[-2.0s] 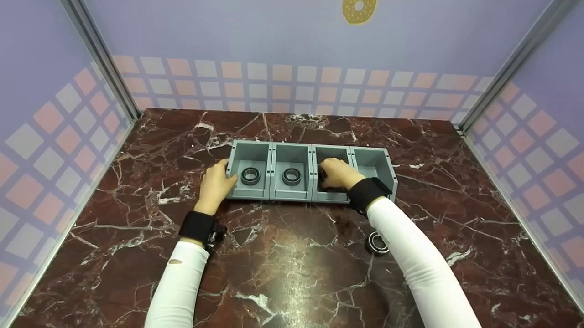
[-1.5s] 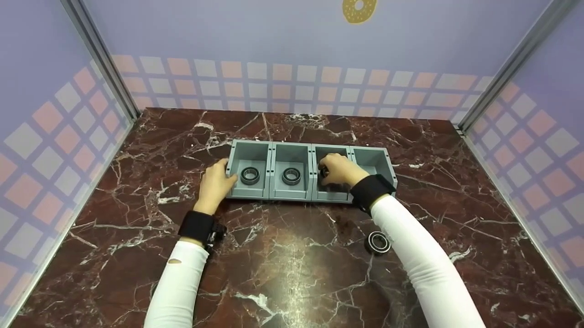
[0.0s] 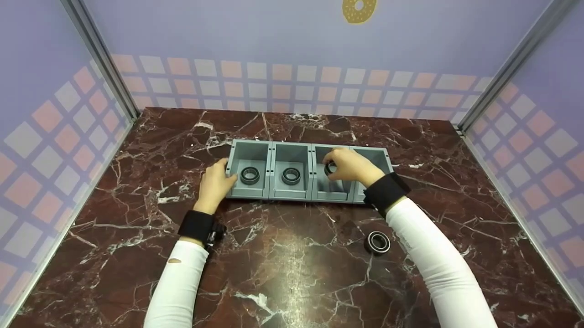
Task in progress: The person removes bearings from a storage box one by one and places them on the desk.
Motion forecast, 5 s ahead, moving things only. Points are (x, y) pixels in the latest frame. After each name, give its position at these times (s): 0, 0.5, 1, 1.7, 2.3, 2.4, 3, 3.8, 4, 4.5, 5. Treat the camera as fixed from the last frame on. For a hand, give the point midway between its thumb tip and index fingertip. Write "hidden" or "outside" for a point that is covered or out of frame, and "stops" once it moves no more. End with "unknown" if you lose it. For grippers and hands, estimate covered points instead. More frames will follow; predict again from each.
black metal ball bearing: (332, 168) (334, 170) (335, 174) (335, 182) (335, 191) (335, 193) (335, 204) (334, 219) (334, 224) (332, 234) (331, 241)
right hand: (323, 167) (325, 169) (326, 173) (325, 181) (326, 191) (326, 194) (325, 205) (327, 219) (325, 223) (327, 234) (323, 241)

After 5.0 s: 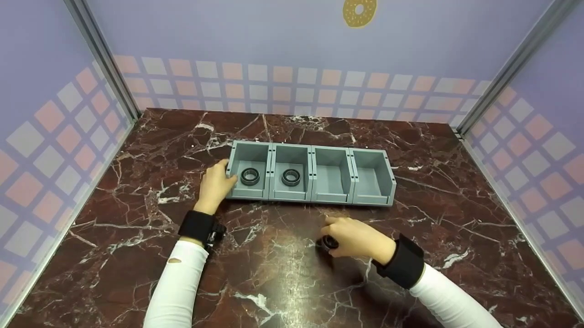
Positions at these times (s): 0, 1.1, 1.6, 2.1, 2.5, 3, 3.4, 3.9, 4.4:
right hand: (323, 242) (324, 245) (324, 245) (324, 245) (326, 246) (325, 244) (328, 239) (333, 224) (348, 205)

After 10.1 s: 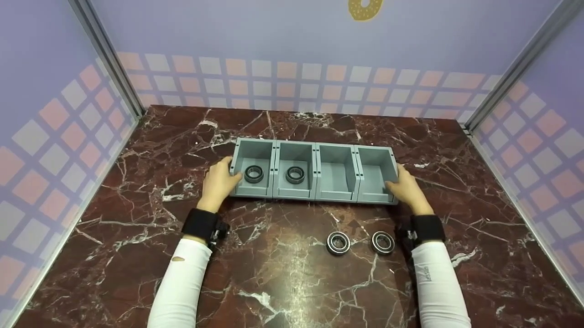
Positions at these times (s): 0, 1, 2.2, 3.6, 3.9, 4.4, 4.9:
left hand: (235, 162) (236, 156) (256, 138) (303, 151) (305, 156) (303, 166) (300, 173)

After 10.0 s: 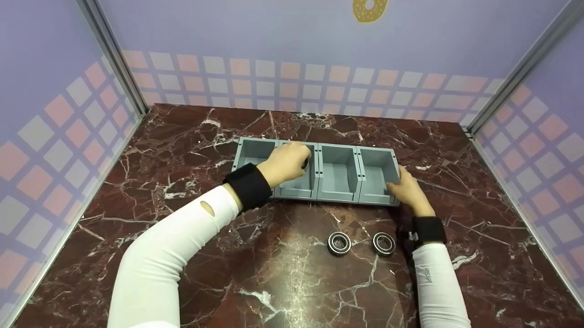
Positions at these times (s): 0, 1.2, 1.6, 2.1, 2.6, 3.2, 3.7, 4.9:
black metal ball bearing: (304, 163) (303, 193) (301, 206) (298, 219) (296, 231) (298, 239) stops
left hand: (301, 165) (302, 195) (301, 208) (298, 220) (296, 230) (297, 238) stops

